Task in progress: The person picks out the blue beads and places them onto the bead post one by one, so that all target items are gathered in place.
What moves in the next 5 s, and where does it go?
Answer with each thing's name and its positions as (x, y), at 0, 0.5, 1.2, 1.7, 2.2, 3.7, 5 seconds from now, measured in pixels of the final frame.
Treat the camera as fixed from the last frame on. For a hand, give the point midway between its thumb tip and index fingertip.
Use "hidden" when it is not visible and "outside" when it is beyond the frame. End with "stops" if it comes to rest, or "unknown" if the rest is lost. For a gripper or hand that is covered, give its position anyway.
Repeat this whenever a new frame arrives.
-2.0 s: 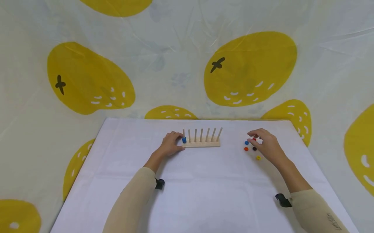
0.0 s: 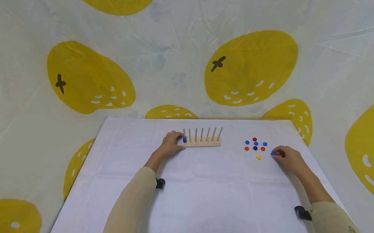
blue bead: (273, 153) (269, 147) (244, 132) (222, 125) (205, 126) (188, 128) (184, 130)
right hand: (277, 156) (273, 150) (249, 134) (226, 126) (209, 128) (191, 129) (188, 131)

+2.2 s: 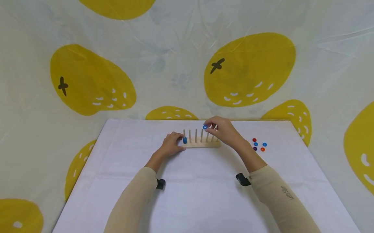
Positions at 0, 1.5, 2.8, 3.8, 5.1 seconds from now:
blue bead: (205, 127) (188, 129) (184, 131) (185, 137) (185, 137)
right hand: (208, 129) (191, 130) (188, 132) (199, 128) (248, 139)

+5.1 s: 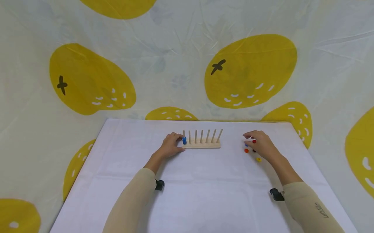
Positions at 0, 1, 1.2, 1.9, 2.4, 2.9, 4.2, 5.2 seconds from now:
blue bead: (247, 145) (247, 145) (247, 145) (246, 142) (240, 136) (225, 132) (185, 130) (184, 131)
right hand: (249, 140) (251, 146) (251, 146) (250, 144) (245, 138) (230, 133) (189, 131) (187, 133)

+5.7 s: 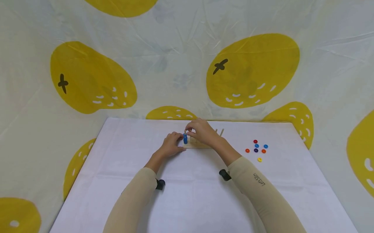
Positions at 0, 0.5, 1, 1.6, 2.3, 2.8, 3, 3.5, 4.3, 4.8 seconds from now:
right hand: (190, 133) (192, 132) (202, 131) (225, 136) (252, 139) (260, 145) stops

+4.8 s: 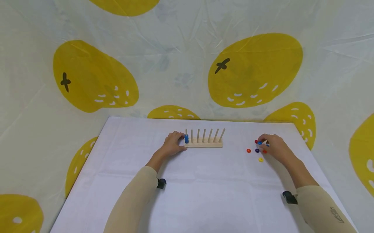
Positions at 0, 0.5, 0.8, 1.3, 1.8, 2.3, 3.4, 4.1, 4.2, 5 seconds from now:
blue bead: (259, 144) (251, 138) (242, 135) (227, 126) (205, 127) (191, 128) (187, 130) (186, 135) stops
right hand: (263, 146) (255, 141) (246, 137) (230, 127) (208, 128) (194, 129) (189, 132) (192, 131) (193, 131) (221, 130)

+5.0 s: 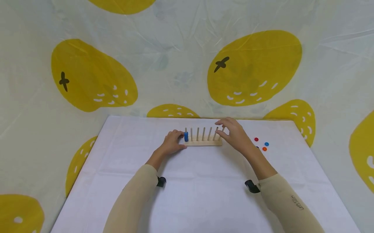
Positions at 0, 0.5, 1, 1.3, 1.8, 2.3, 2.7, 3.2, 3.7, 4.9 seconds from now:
blue bead: (266, 144) (266, 144) (266, 144) (266, 144) (267, 144) (267, 145) (269, 145) (266, 139) (253, 133) (203, 126)
right hand: (220, 129) (251, 134) (269, 139) (271, 141) (271, 145) (271, 146) (272, 145) (269, 141) (257, 135) (206, 127)

